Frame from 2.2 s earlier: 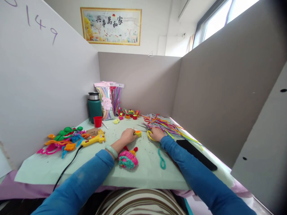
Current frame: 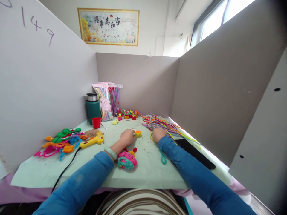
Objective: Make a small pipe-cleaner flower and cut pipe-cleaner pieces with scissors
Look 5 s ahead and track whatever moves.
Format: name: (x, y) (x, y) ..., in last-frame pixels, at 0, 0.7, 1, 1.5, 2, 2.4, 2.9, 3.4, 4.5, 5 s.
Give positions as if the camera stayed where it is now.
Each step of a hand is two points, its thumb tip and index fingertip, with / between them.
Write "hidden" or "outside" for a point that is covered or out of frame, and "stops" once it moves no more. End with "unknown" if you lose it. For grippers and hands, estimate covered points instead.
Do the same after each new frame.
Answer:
left hand: (136, 137)/(134, 134) (136, 136)/(137, 134) (137, 136)/(139, 130) (139, 138)/(139, 135) (138, 137)/(138, 133) (138, 137)/(138, 135) (140, 139)/(140, 136) (138, 136)/(139, 134) (137, 138)/(137, 134) (139, 137)/(137, 136)

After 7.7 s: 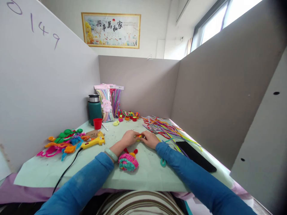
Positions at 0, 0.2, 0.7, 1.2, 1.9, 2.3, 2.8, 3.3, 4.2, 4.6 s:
right hand: (140, 139)/(141, 136) (141, 139)/(141, 137) (141, 139)/(141, 137) (140, 139)/(141, 136) (141, 140)/(140, 135) (141, 140)/(140, 136) (143, 140)/(138, 135) (141, 142)/(135, 136) (147, 137)/(145, 132) (151, 138)/(153, 136)

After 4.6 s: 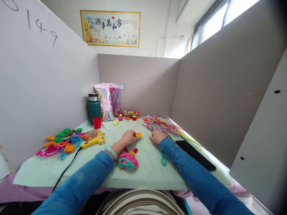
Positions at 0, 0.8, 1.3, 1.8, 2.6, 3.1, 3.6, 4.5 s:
scissors with red and yellow handles: (151, 130) (146, 130) (144, 133) (143, 131) (142, 132) (150, 133) (153, 135) (153, 135)
left hand: (139, 138)/(136, 138) (140, 138)/(136, 139) (139, 136)/(136, 138) (137, 137)/(135, 138) (137, 137)/(135, 138) (138, 137)/(136, 137) (139, 138)/(139, 133) (139, 138)/(140, 135)
right hand: (151, 137)/(153, 135) (141, 138)/(142, 131) (139, 142)/(140, 137) (138, 141)/(139, 136) (137, 141)/(138, 137) (146, 137)/(149, 136) (142, 138)/(139, 129) (147, 132)/(144, 129)

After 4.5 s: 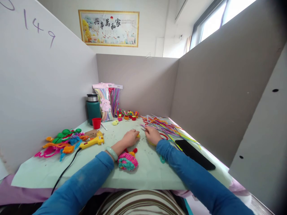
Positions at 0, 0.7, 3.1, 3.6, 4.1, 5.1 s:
right hand: (146, 132)/(144, 129) (168, 131)/(170, 130) (166, 130)/(166, 130) (169, 126)/(169, 125) (171, 125)/(170, 124) (168, 127)/(169, 126)

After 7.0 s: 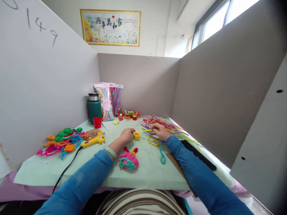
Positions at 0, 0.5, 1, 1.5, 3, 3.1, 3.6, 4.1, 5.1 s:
yellow-green pipe cleaner: (144, 131) (142, 131) (143, 130) (146, 134) (142, 124) (142, 124) (143, 123) (143, 129) (139, 133)
left hand: (131, 136)/(135, 131) (132, 134)/(132, 134) (133, 131)/(134, 132) (137, 134)/(137, 134) (130, 125)/(131, 128) (128, 124)/(130, 125) (128, 126)/(129, 128) (131, 128)/(131, 126) (140, 152)/(136, 153)
right hand: (153, 130)/(151, 130) (152, 134)/(149, 134) (150, 134)/(150, 134) (155, 136)/(154, 135) (152, 127)/(152, 129) (153, 126)/(154, 128) (157, 125)/(157, 128) (153, 126)/(153, 126) (174, 92)/(171, 96)

